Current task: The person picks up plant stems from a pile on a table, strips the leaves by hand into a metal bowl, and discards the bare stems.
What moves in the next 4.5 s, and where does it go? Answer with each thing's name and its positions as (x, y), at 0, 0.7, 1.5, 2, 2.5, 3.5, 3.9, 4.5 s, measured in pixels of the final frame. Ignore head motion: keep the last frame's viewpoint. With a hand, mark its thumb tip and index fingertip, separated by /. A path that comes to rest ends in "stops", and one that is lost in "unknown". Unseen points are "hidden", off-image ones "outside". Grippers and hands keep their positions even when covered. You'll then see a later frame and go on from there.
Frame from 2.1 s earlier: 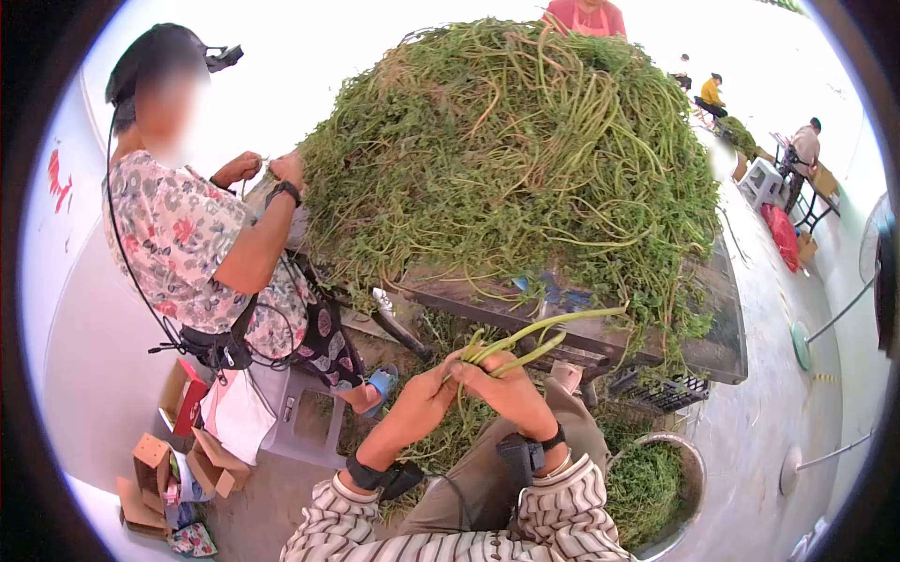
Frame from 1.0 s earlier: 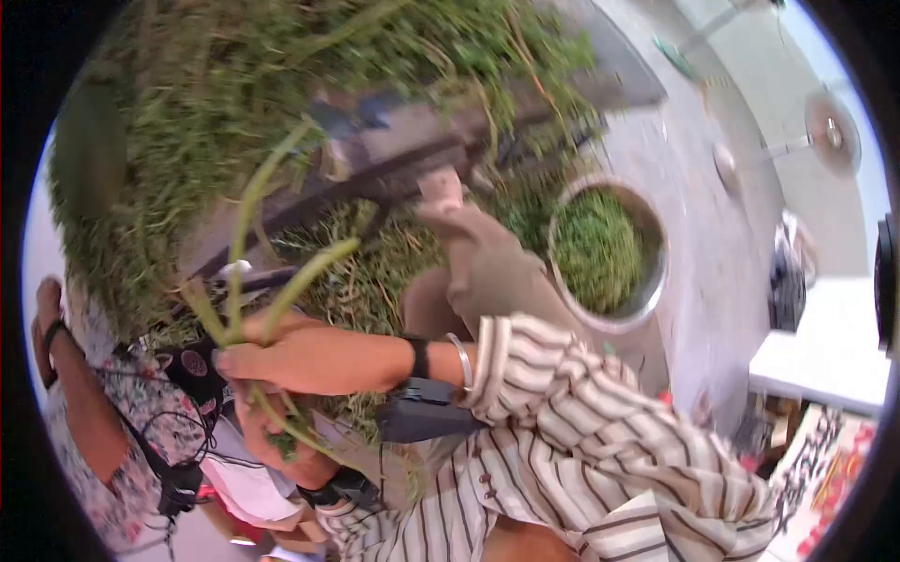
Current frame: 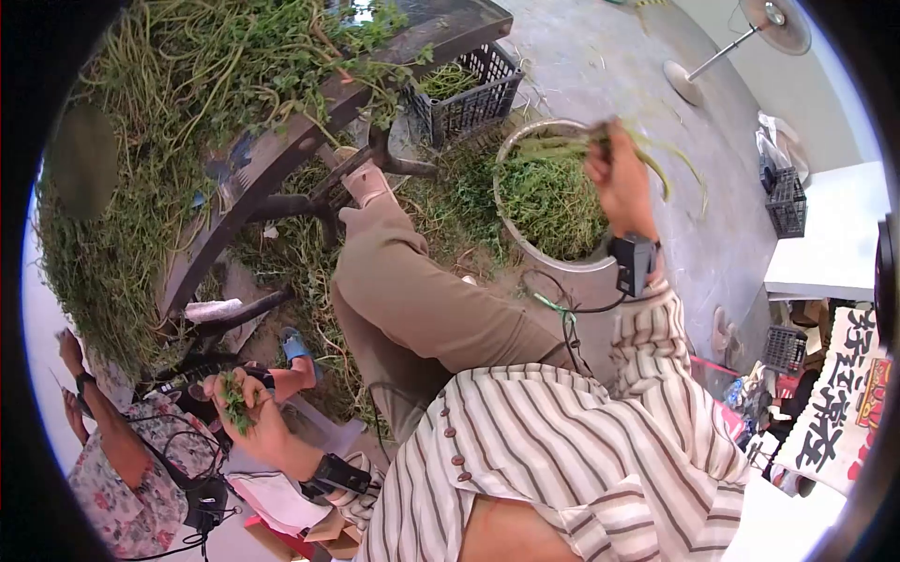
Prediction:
thick branched green stem: (607, 139) (661, 249) (552, 121) hidden hidden hidden hidden hidden
forked green stem: hidden hidden hidden hidden hidden (227, 77) (224, 95) (103, 73)
left hand: (211, 395)/(209, 394) (567, 138)/(552, 103) (253, 371)/(252, 349) (277, 364)/(276, 344) (251, 378)/(255, 360) (209, 123)/(205, 107) (206, 141)/(202, 120) (100, 112)/(106, 112)
right hand: (613, 125)/(597, 132) (677, 241)/(665, 240) (556, 111)/(552, 116) (505, 148)/(497, 154) (190, 245)/(191, 269) (257, 145)/(247, 158) (246, 154)/(238, 168) (236, 167)/(229, 186)

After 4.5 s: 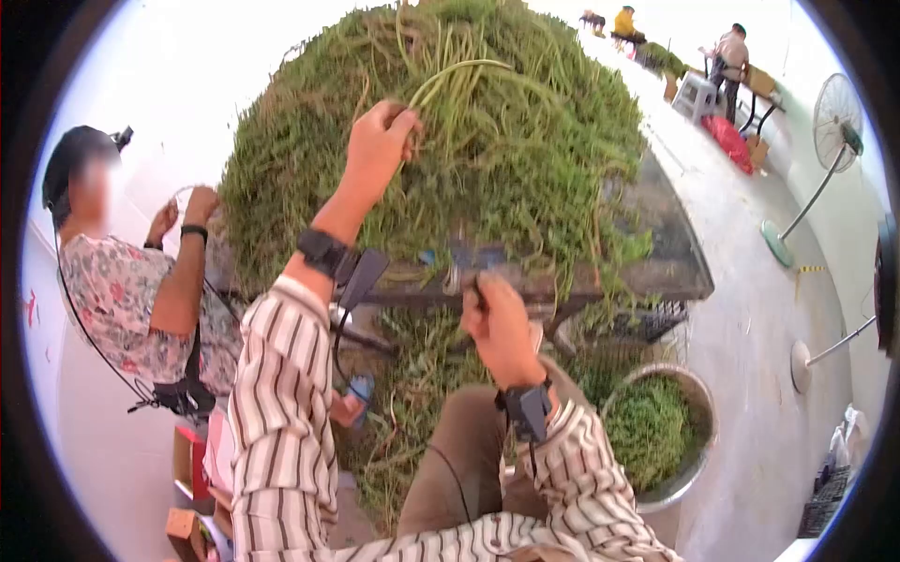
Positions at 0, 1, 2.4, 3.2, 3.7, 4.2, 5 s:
forked green stem: (439, 79) (474, 34) (503, 242) (470, 269) (458, 276) (450, 277) (459, 273)
left hand: (417, 111)/(417, 113) (452, 58)/(454, 57) (457, 269)/(459, 248) (428, 270)/(429, 255) (380, 266)/(383, 256) (368, 246)/(369, 236) (365, 243)/(368, 242)
right hand: (486, 275)/(471, 283) (487, 272)/(476, 276) (534, 239)/(512, 237) (497, 252)/(474, 252) (490, 261)/(473, 264) (476, 260)/(458, 263) (482, 255)/(463, 257)

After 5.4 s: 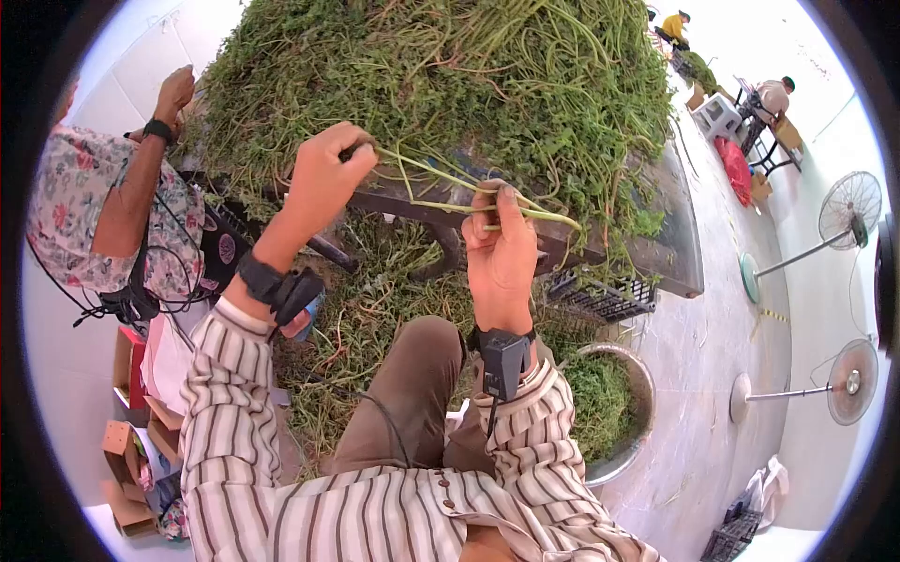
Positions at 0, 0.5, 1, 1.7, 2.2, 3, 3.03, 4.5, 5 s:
forked green stem: (475, 198) (505, 201) (490, 208) (440, 228) (413, 239) (394, 245) (393, 247) (447, 227) (443, 216)
small clump of green leaves: hidden hidden hidden hidden hidden hidden hidden (263, 229) (413, 154)
left hand: (366, 146)/(366, 147) (338, 120)/(339, 134) (388, 140)/(404, 121) (348, 249)/(366, 228) (343, 269)/(359, 245) (280, 248)/(287, 232) (280, 247)/(285, 232) (261, 191)/(278, 203) (457, 82)/(482, 89)
right hand: (513, 187)/(490, 184) (545, 191)/(523, 188) (536, 196)/(516, 194) (393, 236)/(385, 233) (368, 263)/(364, 265) (353, 274)/(359, 287) (353, 275)/(359, 288) (414, 216)/(402, 236) (397, 225)/(385, 240)

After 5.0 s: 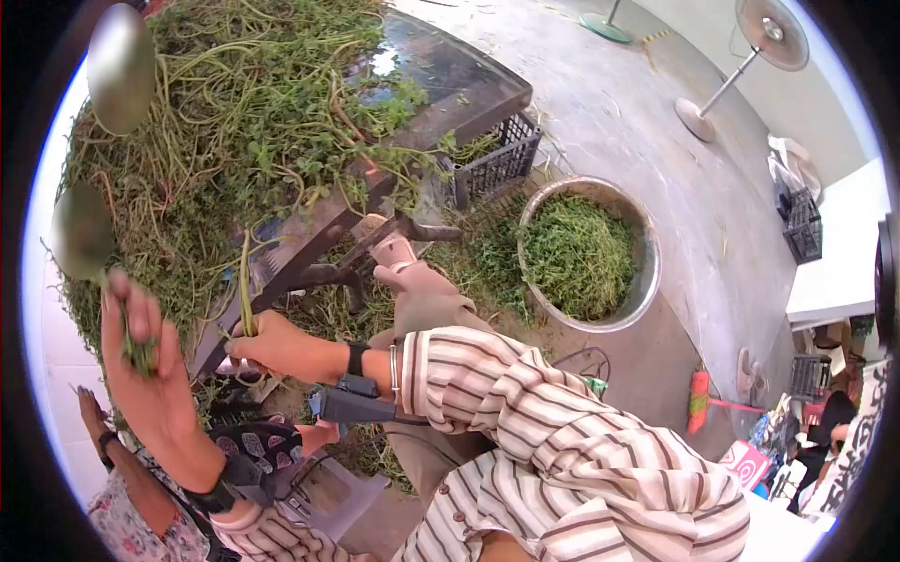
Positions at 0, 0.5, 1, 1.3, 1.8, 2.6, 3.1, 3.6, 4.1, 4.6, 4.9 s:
forked green stem: (247, 302) (252, 285) (223, 316) (203, 341) (205, 327) (213, 358) (188, 385) (225, 353) (232, 312) (604, 198) hidden
left hand: (108, 299)/(120, 274) (163, 205)/(186, 177) (228, 333)/(238, 327) (191, 343)/(201, 333) (158, 393)/(162, 383) (224, 382)/(224, 382) (194, 397)/(213, 397) (229, 389)/(227, 361) (244, 393)/(260, 402) (262, 414)/(244, 390) (308, 436)/(296, 418)
right hand: (228, 346)/(238, 359) (230, 325)/(240, 337) (227, 360)/(238, 368) (218, 352)/(220, 364) (218, 332)/(226, 354) (231, 352)/(241, 353) (225, 334)/(222, 338) (225, 381)/(222, 380) (221, 328)/(230, 339) (614, 198)/(599, 188) (652, 337)/(641, 337)

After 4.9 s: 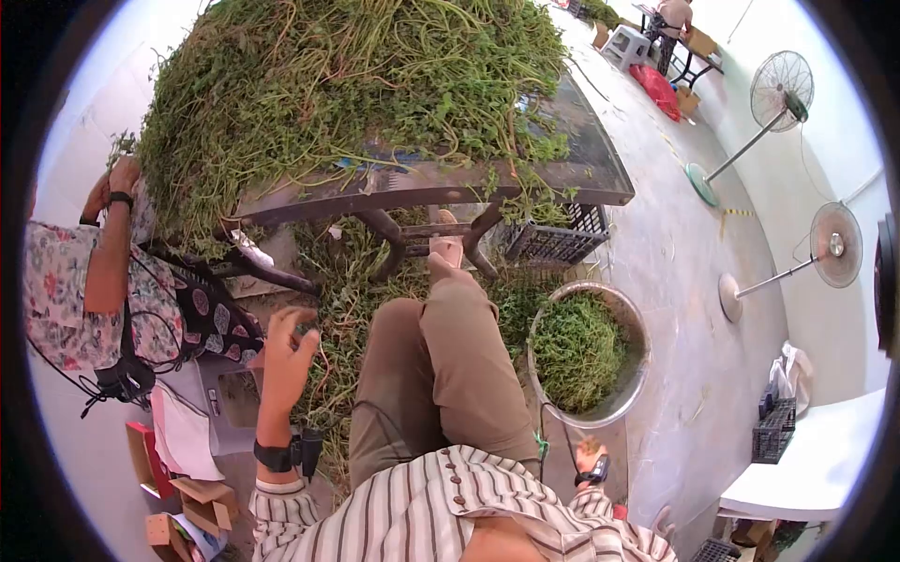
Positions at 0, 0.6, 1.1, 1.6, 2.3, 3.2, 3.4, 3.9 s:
left hand: (312, 335)/(310, 315) (293, 361)/(292, 344) (308, 354)/(308, 340) (303, 362)/(302, 346) (309, 358)/(309, 346) (305, 371)/(303, 358) stops
right hand: (604, 444)/(595, 439) (604, 252)/(597, 250) (521, 189)/(521, 168) (593, 85)/(579, 84) (504, 179)/(488, 157) (471, 129)/(460, 117) (394, 167)/(392, 158) (421, 75)/(427, 89)

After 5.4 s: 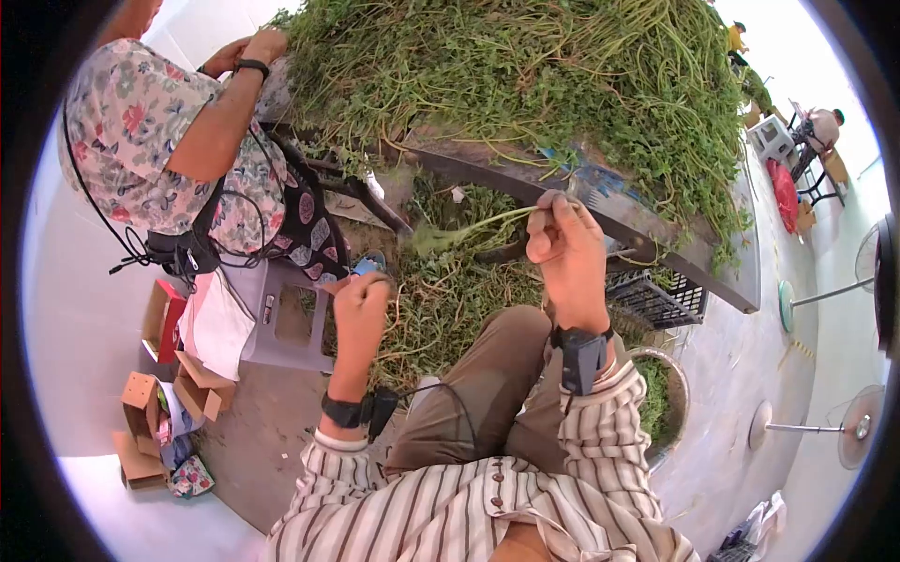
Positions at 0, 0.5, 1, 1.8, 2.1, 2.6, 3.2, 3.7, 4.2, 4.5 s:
thin green stem: (492, 221) (498, 224) (514, 212) (643, 214) (686, 357) hidden hidden hidden hidden hidden
small leafy sprig tip: hidden hidden hidden hidden hidden hidden (396, 292) (409, 256) (431, 258) (443, 277)
left hand: (381, 288)/(390, 292) (454, 261)/(451, 239) (476, 262)/(475, 265) (379, 319)/(384, 330) (381, 314)/(387, 328) (382, 317)/(389, 321) (383, 270)/(394, 268) (396, 237)/(404, 233) (419, 230)/(431, 219) (434, 241)/(451, 235)
right hand: (565, 198)/(545, 200) (557, 203)/(538, 206) (498, 229)/(484, 245) (632, 215)/(612, 216) (690, 360)/(682, 367) (696, 320)/(687, 321) (469, 240)/(451, 247) (481, 222)/(465, 226) (444, 239)/(434, 237) (449, 253)/(435, 261)

